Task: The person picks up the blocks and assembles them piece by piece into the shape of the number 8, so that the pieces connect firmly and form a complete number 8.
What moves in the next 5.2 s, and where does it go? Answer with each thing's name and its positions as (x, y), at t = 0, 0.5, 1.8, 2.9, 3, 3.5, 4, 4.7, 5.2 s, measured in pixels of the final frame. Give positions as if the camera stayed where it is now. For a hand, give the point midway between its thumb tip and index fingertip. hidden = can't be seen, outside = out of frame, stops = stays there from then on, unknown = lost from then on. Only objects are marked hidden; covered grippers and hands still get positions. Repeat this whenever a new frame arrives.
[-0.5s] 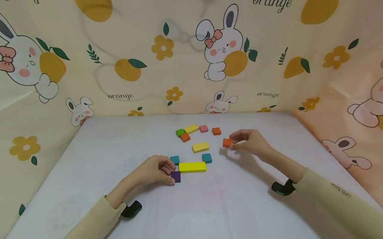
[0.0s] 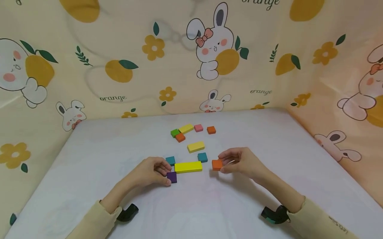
orange square block: (217, 165) (209, 173) hidden (207, 173) stops
right hand: (223, 164) (215, 172) unknown

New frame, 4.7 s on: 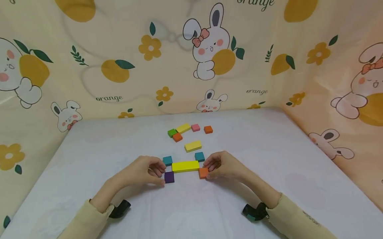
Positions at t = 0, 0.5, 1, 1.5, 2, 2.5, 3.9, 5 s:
orange square block: (178, 137) (178, 137) (178, 137) (178, 137) (178, 137) (178, 137) (176, 141) (171, 191)
left hand: (169, 176) (169, 155) (174, 140) (177, 139) (181, 138) (180, 137) (178, 143) (173, 192)

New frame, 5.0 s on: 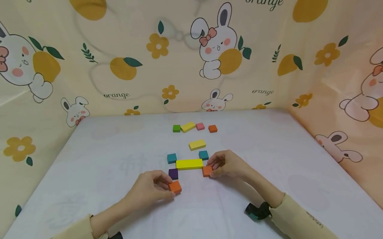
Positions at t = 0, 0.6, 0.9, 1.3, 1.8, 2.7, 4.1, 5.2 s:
left hand: (177, 188) (178, 188) (179, 187) (179, 187) (179, 186) (175, 170) stops
right hand: (213, 170) (213, 169) (213, 169) (213, 169) (213, 169) (213, 169) (213, 169) (221, 124)

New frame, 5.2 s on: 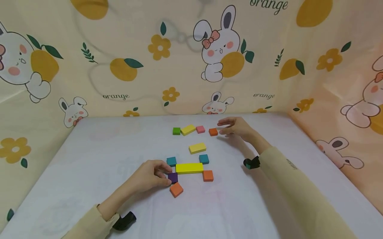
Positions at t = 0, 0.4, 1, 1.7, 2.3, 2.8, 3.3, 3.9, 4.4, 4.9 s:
orange square block: (214, 132) (214, 132) (213, 132) (214, 132) (219, 130) (223, 142) (215, 168) (214, 188) (212, 188) (210, 188)
right hand: (222, 127) (220, 130) (217, 132) (218, 131) (223, 129) (227, 141) (220, 170) (219, 188) stops

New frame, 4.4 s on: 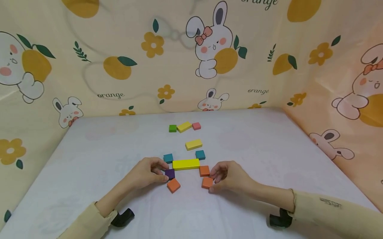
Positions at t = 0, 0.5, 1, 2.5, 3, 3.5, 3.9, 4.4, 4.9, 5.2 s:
right hand: (214, 183) (213, 182) (212, 181) (211, 181) (210, 156) (206, 135) (204, 132) (202, 136) (202, 139) (201, 141)

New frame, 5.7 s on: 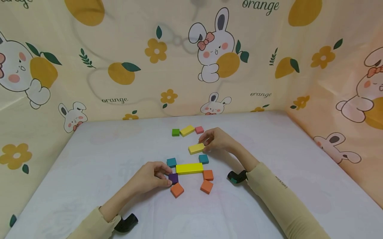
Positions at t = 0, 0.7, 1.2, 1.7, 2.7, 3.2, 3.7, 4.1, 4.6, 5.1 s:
pale yellow rectangular block: (197, 148) (197, 147) (198, 146) (198, 140) (195, 181) (193, 189) (193, 191) (191, 194) stops
right hand: (204, 145) (205, 146) (206, 145) (206, 140) (204, 180) (202, 188) (202, 190) (199, 192) stops

